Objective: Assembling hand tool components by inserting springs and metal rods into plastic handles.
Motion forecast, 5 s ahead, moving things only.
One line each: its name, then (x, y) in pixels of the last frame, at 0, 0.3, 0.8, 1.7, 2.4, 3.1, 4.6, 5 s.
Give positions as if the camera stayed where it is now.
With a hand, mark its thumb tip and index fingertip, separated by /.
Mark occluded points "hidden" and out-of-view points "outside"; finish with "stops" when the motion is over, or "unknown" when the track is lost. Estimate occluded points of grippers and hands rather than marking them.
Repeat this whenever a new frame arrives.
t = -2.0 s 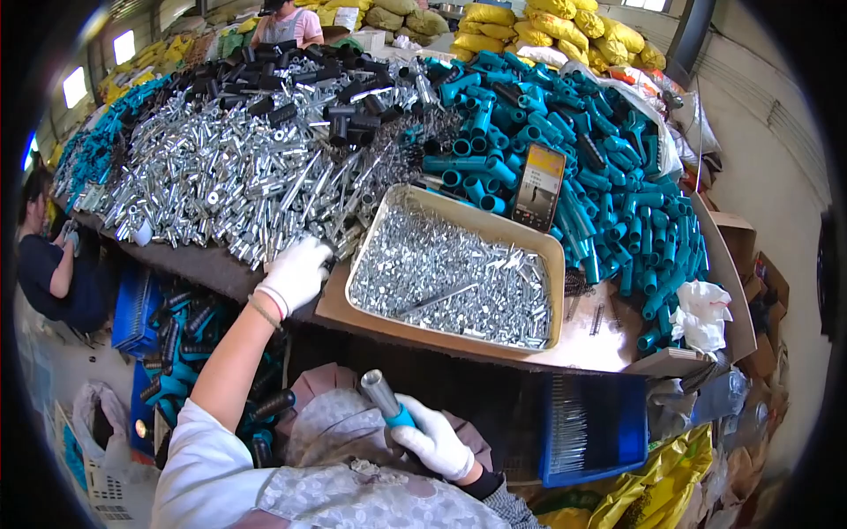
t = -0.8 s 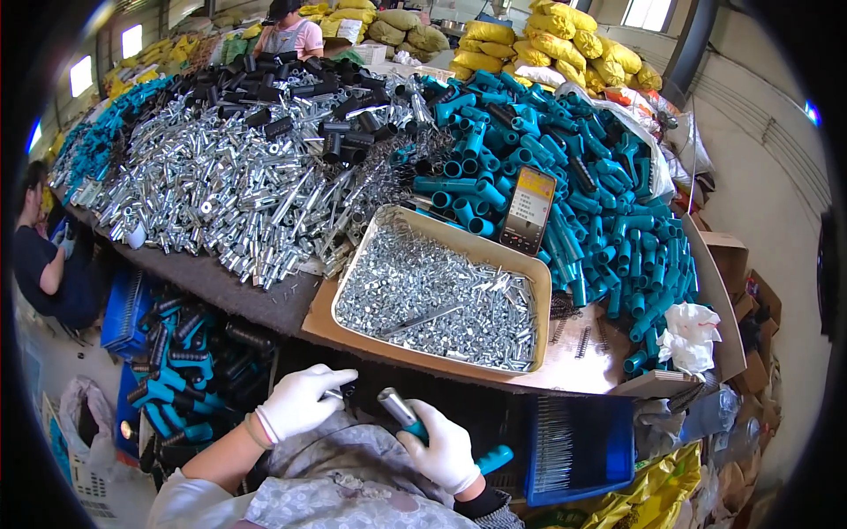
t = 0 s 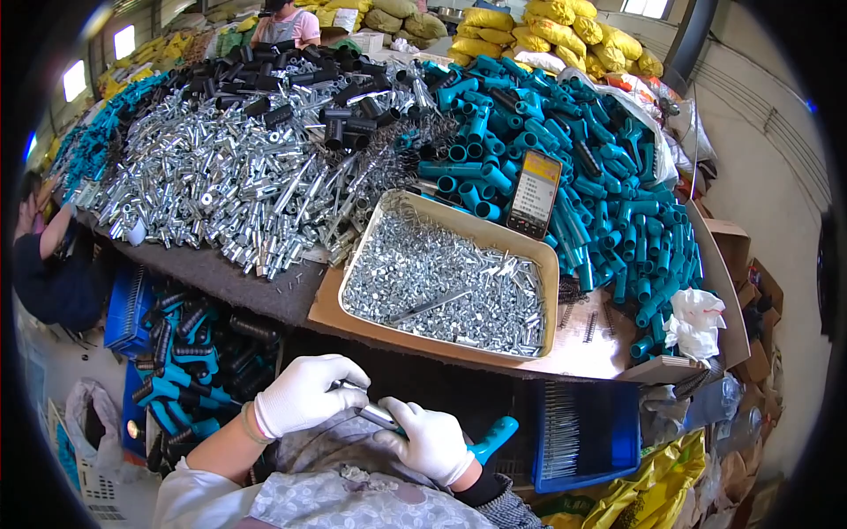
teal tool handle with black grip: (450, 444) (454, 446) (455, 445) (451, 444) (449, 440) (360, 418) (385, 405) (389, 403)
metal nozzle tip: (351, 389) (354, 398) (355, 400) (367, 417) (351, 410) hidden hidden hidden
left hand: (362, 394)/(362, 379) (365, 403)/(362, 392) (370, 429)/(373, 397) (360, 432)/(369, 420) (362, 430)/(365, 409) (343, 441)/(349, 404) (387, 416)/(383, 400) (395, 413)/(393, 399)
right hand: (378, 433)/(386, 401) (382, 431)/(390, 402) (391, 442)/(392, 415) (387, 444)/(390, 417) (385, 441)/(389, 415) (440, 374)/(435, 378) (382, 388)/(383, 382) (391, 380)/(396, 375)

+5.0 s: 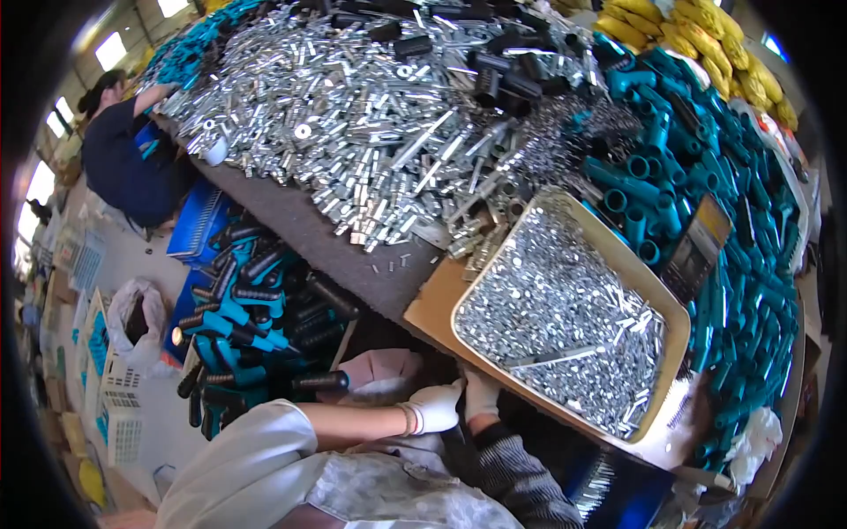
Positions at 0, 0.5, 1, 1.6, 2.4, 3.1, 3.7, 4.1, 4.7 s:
teal tool handle with black grip: (451, 391) (457, 391) (463, 391) (446, 397) (445, 404) (461, 416) (432, 389) (422, 400) (456, 392)
left hand: (454, 408)/(457, 390) (451, 407)/(451, 387) (459, 414)/(457, 381) (433, 414)/(460, 386) (416, 439)/(415, 420) (425, 440)/(429, 426) (418, 402)/(404, 395) (431, 415)/(436, 392) (456, 411)/(457, 381)
right hand: (462, 368)/(469, 363) (452, 369)/(461, 365) (470, 372)/(479, 358) (517, 334)/(513, 322) (507, 377)/(491, 371) (552, 364)/(545, 347) (520, 350)/(516, 336) (508, 329)/(506, 316) (464, 358)/(470, 342)

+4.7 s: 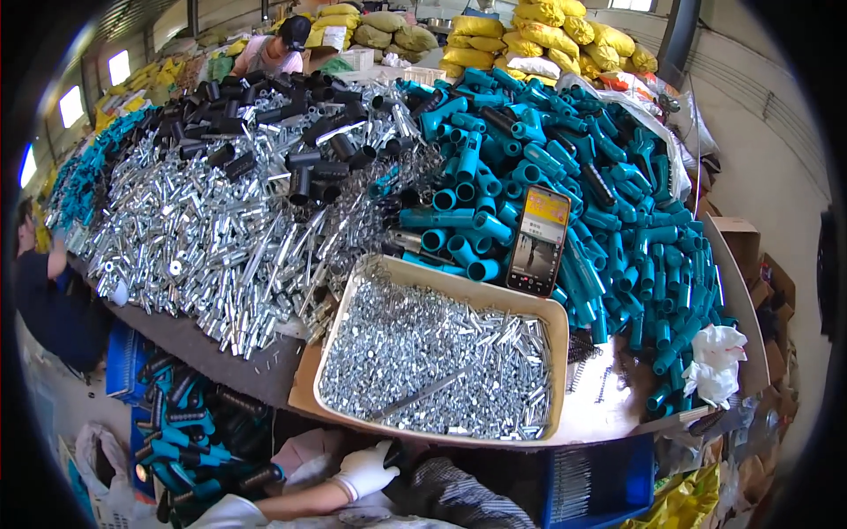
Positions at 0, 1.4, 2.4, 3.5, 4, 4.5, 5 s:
teal tool handle with black grip: (393, 454) hidden hidden hidden (238, 443) (198, 465) hidden
left hand: (396, 470)/(386, 444) (391, 459)/(382, 446) (389, 463)/(382, 449) (398, 462)/(396, 458) (246, 474)/(232, 429) (208, 483)/(196, 455) (243, 325)/(242, 300)
right hand: (389, 422)/(390, 406) (378, 432)/(385, 423) (376, 430)/(378, 418) (380, 435)/(387, 419) (453, 420)/(442, 418) (421, 436)/(414, 434) (349, 471)/(336, 458)

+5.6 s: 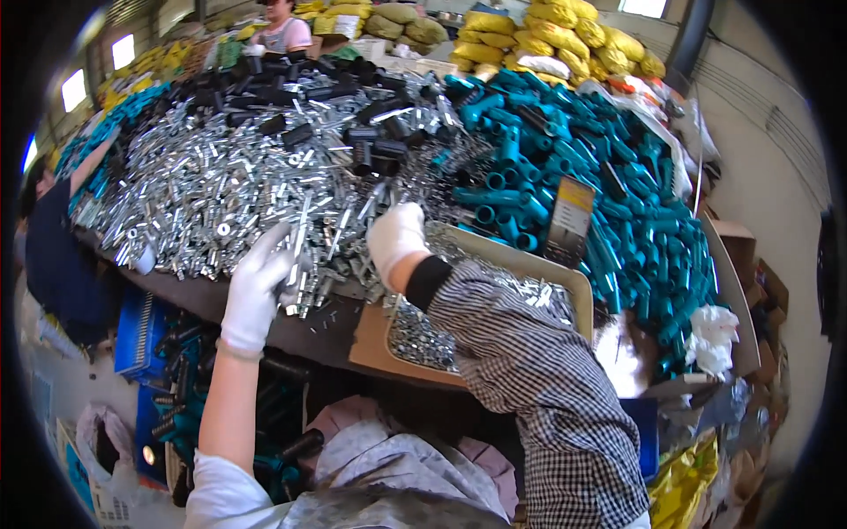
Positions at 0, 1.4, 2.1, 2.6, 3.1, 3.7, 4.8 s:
slotted metal tube: hidden (422, 432) (426, 422) (440, 439) (427, 434) (425, 422) (430, 429)
coil spring: hidden hidden hidden hidden (525, 260) (528, 263) (489, 417)
left hand: (292, 252)/(293, 226) (445, 458)/(443, 397) (413, 412)/(407, 373) (430, 459)/(432, 431) (418, 453)/(419, 426) (422, 446)/(417, 416) (423, 447)/(429, 418)
right hand: (388, 245)/(391, 246) (578, 271)/(573, 250) (443, 457)/(437, 435) (482, 393)/(481, 387) (517, 272)/(528, 257) (524, 274)/(535, 261) (512, 422)/(505, 401)

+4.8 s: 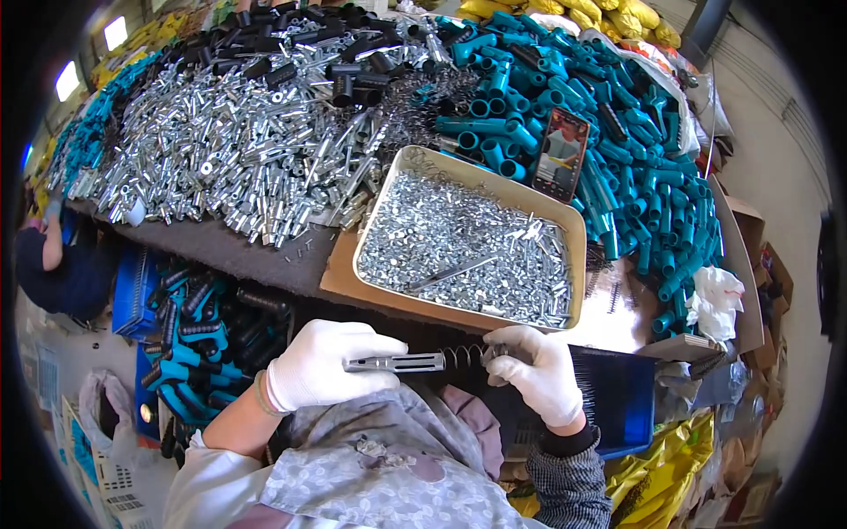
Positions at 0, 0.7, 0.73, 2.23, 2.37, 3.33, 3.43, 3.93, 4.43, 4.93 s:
slotted metal tube: (400, 362) (435, 399) (436, 398) (440, 384) (430, 382) (434, 392) (433, 391) (415, 382) (393, 349) (400, 367)
coil spring: (467, 356) (470, 401) (469, 398) (477, 380) (464, 376) (473, 384) (472, 385) (450, 372) (429, 320) (444, 346)
thin metal rod: hidden hidden hidden hidden hidden hidden hidden (602, 392) (420, 384) (436, 381)
left hand: (391, 382)/(399, 350) (430, 420)/(440, 390) (433, 418)/(441, 389) (433, 401)/(441, 373) (424, 403)/(424, 373) (435, 412)/(434, 382) (433, 412)/(432, 381) (411, 403)/(412, 374) (396, 374)/(391, 338) (398, 391)/(396, 350)
right hand: (492, 364)/(487, 340) (474, 396)/(469, 375) (486, 387)/(482, 366) (641, 365)/(639, 360) (627, 382)/(625, 379) (564, 425)/(562, 427) (565, 427)/(564, 428) (592, 402)/(595, 402) (427, 391)/(421, 377) (462, 383)/(459, 376)

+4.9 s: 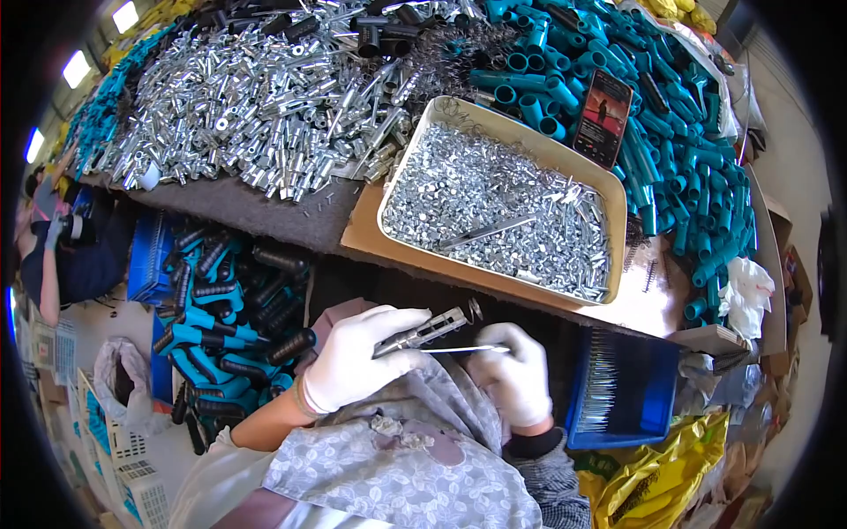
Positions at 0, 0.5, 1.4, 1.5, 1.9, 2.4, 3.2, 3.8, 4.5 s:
slotted metal tube: (423, 332) (437, 363) (433, 346) (438, 347) (446, 332) (442, 339) (446, 340) (429, 326) (432, 355)
coil spring: (472, 312) (482, 359) (475, 337) (480, 337) (487, 322) (485, 329) (490, 326) (474, 311) (477, 356)
thin metal rod: (461, 349) (498, 359) hidden hidden hidden hidden hidden hidden hidden
hollow teal plastic handle: (552, 128) (552, 128) (552, 128) (552, 128) (553, 127) (553, 129) (637, 208) (635, 95) (530, 357)
left hand: (420, 359)/(420, 314) (429, 379)/(434, 349) (424, 366)/(422, 338) (429, 366)/(427, 338) (438, 353)/(437, 326) (432, 360)/(433, 331) (438, 360)/(437, 329) (421, 348)/(418, 316) (424, 371)/(426, 347)
right hand: (488, 353)/(485, 345) (492, 369)/(494, 357) (614, 169)/(609, 142) (616, 145)/(614, 117) (540, 129)/(561, 128) (551, 135)/(551, 123) (603, 219)/(615, 201) (619, 120)/(631, 101) (535, 373)/(535, 349)

